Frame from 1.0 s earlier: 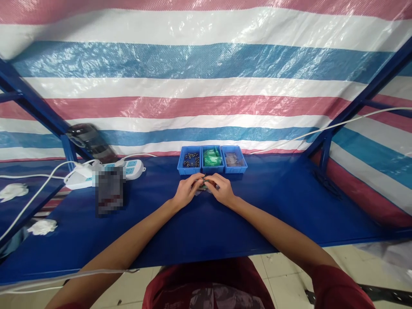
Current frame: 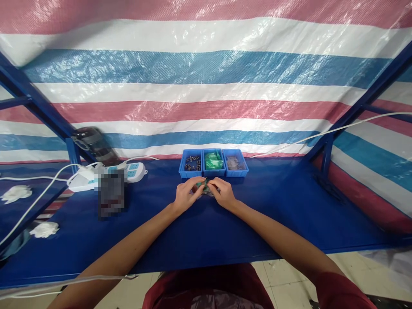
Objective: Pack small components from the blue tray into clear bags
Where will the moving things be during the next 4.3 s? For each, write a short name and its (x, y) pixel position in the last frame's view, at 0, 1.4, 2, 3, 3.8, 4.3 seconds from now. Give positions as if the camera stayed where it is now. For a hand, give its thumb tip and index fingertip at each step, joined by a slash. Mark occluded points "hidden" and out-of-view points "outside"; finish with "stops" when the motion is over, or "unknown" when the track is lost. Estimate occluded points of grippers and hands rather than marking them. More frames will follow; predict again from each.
left hand: (203, 186)/(205, 182) (181, 175)/(179, 176) (193, 178)/(192, 177) (203, 188)/(205, 184) stops

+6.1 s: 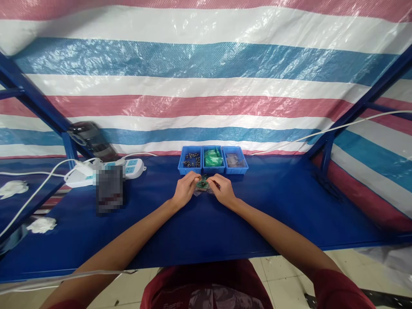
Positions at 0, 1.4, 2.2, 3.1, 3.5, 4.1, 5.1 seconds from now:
left hand: (198, 179)/(201, 181) (204, 185)/(207, 181) (193, 170)/(196, 167) (199, 178)/(201, 176) (198, 179)/(202, 175) (203, 182)/(205, 177) (203, 183)/(205, 179)

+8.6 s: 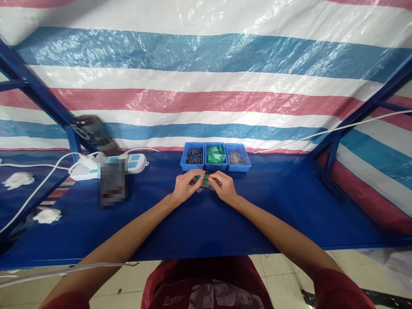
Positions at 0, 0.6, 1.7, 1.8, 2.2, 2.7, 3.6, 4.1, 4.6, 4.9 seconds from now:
left hand: (203, 178)/(204, 174) (203, 179)/(207, 173) (206, 182)/(209, 176) (205, 181)/(209, 176) (202, 177)/(205, 172) (202, 178)/(204, 174) (196, 168)/(201, 164) (205, 183)/(206, 179) stops
right hand: (211, 179)/(208, 180) (211, 179)/(207, 176) (211, 178)/(208, 179) (212, 178)/(208, 180) (211, 178)/(208, 181) (210, 179)/(207, 182) (212, 177)/(211, 180) (209, 189)/(213, 180) (216, 183)/(214, 179) (219, 175)/(216, 171)

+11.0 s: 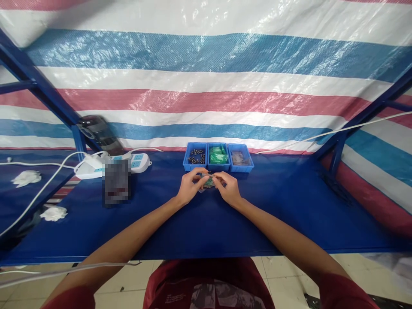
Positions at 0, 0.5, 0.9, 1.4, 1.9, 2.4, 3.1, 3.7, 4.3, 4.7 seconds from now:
left hand: (208, 177)/(207, 174) (206, 177)/(205, 173) (208, 180)/(207, 171) (205, 178)/(205, 171) (204, 175)/(204, 169) (200, 177)/(203, 175) (200, 176)/(203, 177) (208, 177)/(208, 178) (209, 179)/(207, 185) (208, 179)/(206, 185)
right hand: (214, 179)/(211, 178) (213, 180)/(210, 178) (214, 180)/(211, 181) (213, 181)/(211, 183) (237, 161)/(237, 159) (209, 188)/(208, 180) (209, 184)/(209, 187) (216, 177)/(214, 177) (214, 178)/(216, 185) (214, 178)/(216, 186)

